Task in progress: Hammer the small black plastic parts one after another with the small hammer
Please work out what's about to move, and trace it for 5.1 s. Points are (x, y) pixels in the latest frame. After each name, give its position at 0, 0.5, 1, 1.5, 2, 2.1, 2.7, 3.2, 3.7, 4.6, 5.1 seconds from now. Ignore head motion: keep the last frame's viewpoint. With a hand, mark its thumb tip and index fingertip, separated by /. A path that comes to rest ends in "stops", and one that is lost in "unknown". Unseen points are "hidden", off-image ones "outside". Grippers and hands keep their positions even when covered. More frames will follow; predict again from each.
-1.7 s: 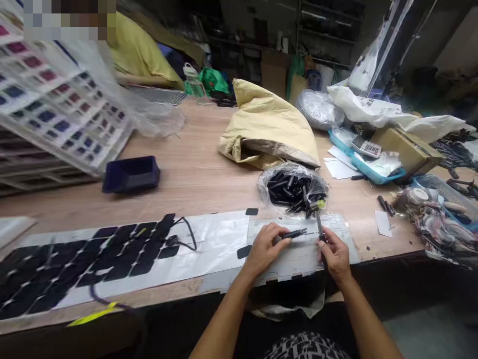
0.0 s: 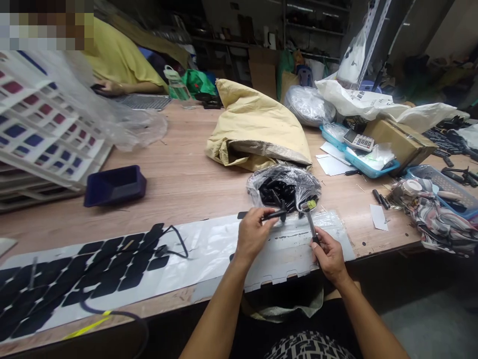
small hammer with yellow-tipped head: (314, 232) (312, 239) (325, 253) (315, 253) (311, 252) (308, 253) (306, 251) (306, 252) (296, 255) (319, 229) (316, 231)
small black plastic part: (274, 214) (283, 231) (283, 231) (284, 228) (284, 229) (285, 230) (286, 227) (287, 229) (285, 230) (293, 247) hidden
left hand: (275, 216)/(275, 211) (282, 234)/(284, 229) (282, 233)/(283, 228) (280, 225)/(284, 231) (281, 229)/(283, 226) (281, 229)/(284, 227) (281, 232)/(284, 225) (282, 230)/(285, 226) (281, 232)/(286, 227) (286, 248)/(292, 246) (290, 295)/(292, 285)
right hand: (313, 243)/(311, 227) (312, 251)/(311, 233) (321, 270)/(326, 247) (313, 267)/(315, 247) (310, 266)/(311, 247) (308, 267)/(308, 248) (307, 265)/(307, 245) (306, 265)/(305, 245) (300, 266)/(294, 246) (319, 238)/(318, 223) (316, 241)/(315, 227)

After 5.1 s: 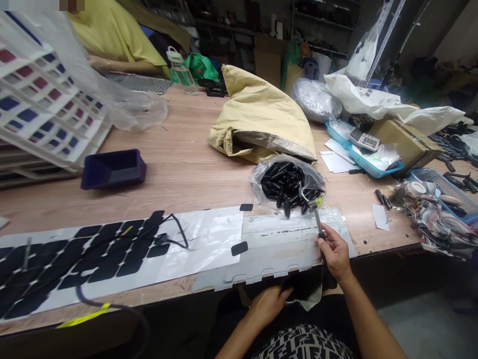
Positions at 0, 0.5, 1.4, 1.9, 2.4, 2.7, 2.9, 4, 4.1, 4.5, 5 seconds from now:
small hammer with yellow-tipped head: (320, 228) (319, 229) (320, 228) (304, 240) (306, 241) (308, 241) (314, 234) (319, 226) stops
small black plastic part: (287, 207) (287, 207) (291, 224) (286, 222) (287, 222) (288, 222) (291, 221) hidden hidden hidden hidden
small black plastic part: hidden hidden hidden hidden hidden hidden hidden hidden hidden (281, 199) (287, 225)
left hand: (290, 289)/(292, 280) (290, 211)/(285, 213) (286, 226)/(287, 221) (288, 225)/(288, 221) (288, 225)/(289, 223) (288, 225)/(288, 222) (288, 224)/(288, 222) (312, 288)/(313, 286) (305, 243)/(305, 244) (284, 200)/(279, 201) (287, 228)/(288, 222)
right hand: (319, 238)/(318, 224) (319, 239)/(317, 224) (319, 239)/(319, 223) (309, 253)/(303, 233) (310, 252)/(304, 233) (312, 251)/(306, 233) (313, 244)/(312, 227) (319, 237)/(319, 224) stops

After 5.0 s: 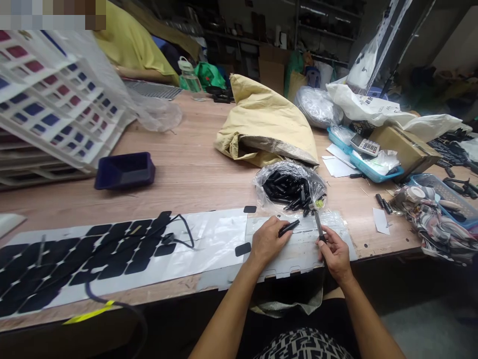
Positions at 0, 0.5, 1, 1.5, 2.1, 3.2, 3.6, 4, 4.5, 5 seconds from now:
small hammer with yellow-tipped head: (320, 230) (316, 240) (330, 253) (310, 249) (305, 250) (322, 234) stops
small black plastic part: (289, 227) (290, 229) (290, 228) (290, 228) (288, 228) (303, 299) hidden hidden hidden hidden
small black plastic part: hidden hidden hidden hidden hidden hidden hidden hidden (292, 212) (295, 225)
left hand: (289, 231)/(290, 224) (288, 232)/(289, 226) (288, 231)/(289, 225) (288, 230)/(288, 226) (288, 231)/(290, 226) (299, 300)/(299, 301) (312, 305)/(311, 306) (308, 202)/(300, 203) (296, 215)/(292, 212) (293, 228)/(291, 225)
right hand: (320, 241)/(320, 227) (315, 251)/(315, 235) (332, 254)/(331, 244) (310, 257)/(308, 240) (307, 262)/(302, 241) (322, 246)/(322, 229) stops

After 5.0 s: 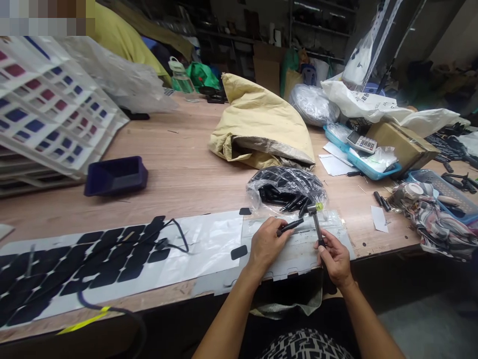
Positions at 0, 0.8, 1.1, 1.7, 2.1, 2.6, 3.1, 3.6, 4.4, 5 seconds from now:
small hammer with yellow-tipped head: (319, 233) (303, 249) (306, 245) (318, 229) (319, 229) (317, 229) (319, 230) (318, 229) (316, 235) (303, 249)
small black plastic part: (291, 225) (286, 228) (287, 227) (289, 222) (290, 221) (310, 298) hidden hidden hidden hidden
small black plastic part: hidden hidden hidden hidden hidden hidden hidden (290, 203) (289, 225) (287, 226)
left hand: (289, 229)/(288, 226) (286, 231)/(286, 228) (286, 231)/(286, 228) (286, 224)/(287, 228) (282, 221)/(280, 235) (300, 295)/(300, 303) (308, 300)/(313, 294) (295, 204)/(292, 201) (287, 228)/(287, 222) (286, 228)/(287, 226)
right hand: (320, 247)/(320, 230) (307, 260)/(300, 240) (309, 258)/(303, 237) (317, 239)/(317, 225) (318, 239)/(318, 225) (318, 239)/(317, 226) (318, 241)/(317, 227) (318, 240)/(317, 226) (316, 247)/(314, 230) (307, 260)/(299, 240)

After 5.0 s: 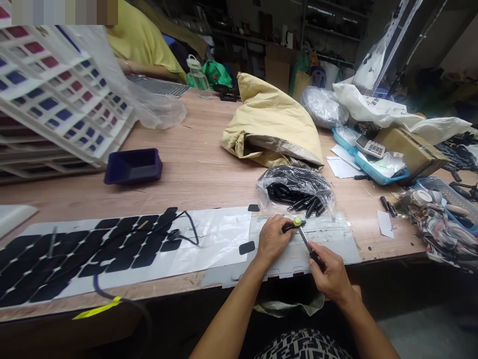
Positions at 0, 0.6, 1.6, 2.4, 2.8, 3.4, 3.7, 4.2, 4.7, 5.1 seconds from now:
small hammer with yellow-tipped head: (310, 249) (320, 239) (327, 232) (329, 232) (323, 237) (312, 246) (310, 245) (314, 244) (324, 229) (328, 231)
small black plastic part: hidden hidden hidden (307, 215) (296, 228) (293, 224) (295, 223) (294, 224) (299, 222) (310, 303)
left hand: (293, 227)/(294, 225) (293, 227)/(294, 225) (303, 299)/(303, 295) (304, 221)/(303, 217) (291, 231)/(292, 226) (293, 227)/(293, 222) (292, 227)/(294, 222) (292, 227)/(294, 222) (293, 227)/(294, 223) (307, 308)/(307, 306)
right hand: (314, 260)/(307, 240) (320, 250)/(319, 232) (328, 244)/(327, 229) (330, 245)/(330, 229) (323, 249)/(322, 231) (314, 258)/(312, 239) (312, 259)/(308, 238) (316, 256)/(312, 236) (323, 241)/(324, 226) (329, 242)/(329, 227)

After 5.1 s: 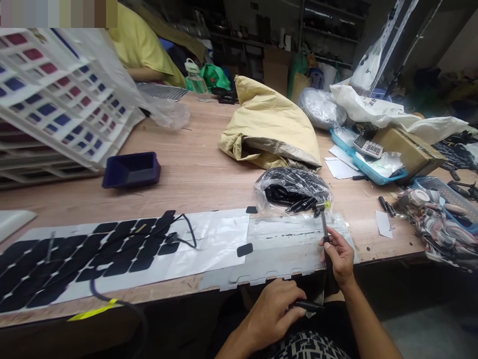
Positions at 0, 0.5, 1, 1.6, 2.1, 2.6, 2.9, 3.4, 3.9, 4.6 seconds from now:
small hammer with yellow-tipped head: (326, 232) (324, 233) (322, 233) (321, 234) (316, 243) (306, 255) (309, 253) (316, 242) (326, 236) (325, 234)
small black plastic part: hidden hidden hidden (290, 224) (289, 231) (286, 232) (286, 232) (288, 233) (308, 314) hidden
left hand: (304, 311)/(305, 308) (298, 298)/(303, 289) (291, 209)/(295, 205) (285, 228)/(290, 221) (288, 233)/(288, 228) (286, 235)/(288, 229) (287, 235)/(288, 230) (287, 235)/(289, 231) (306, 316)/(306, 320) (318, 268)/(322, 265)
right hand: (327, 243)/(326, 228) (325, 245)/(325, 229) (323, 245)/(322, 230) (322, 246)/(320, 230) (316, 255)/(314, 236) (310, 268)/(303, 248) (311, 266)/(308, 246) (317, 254)/(315, 236) (328, 245)/(325, 231) (327, 247)/(326, 231)

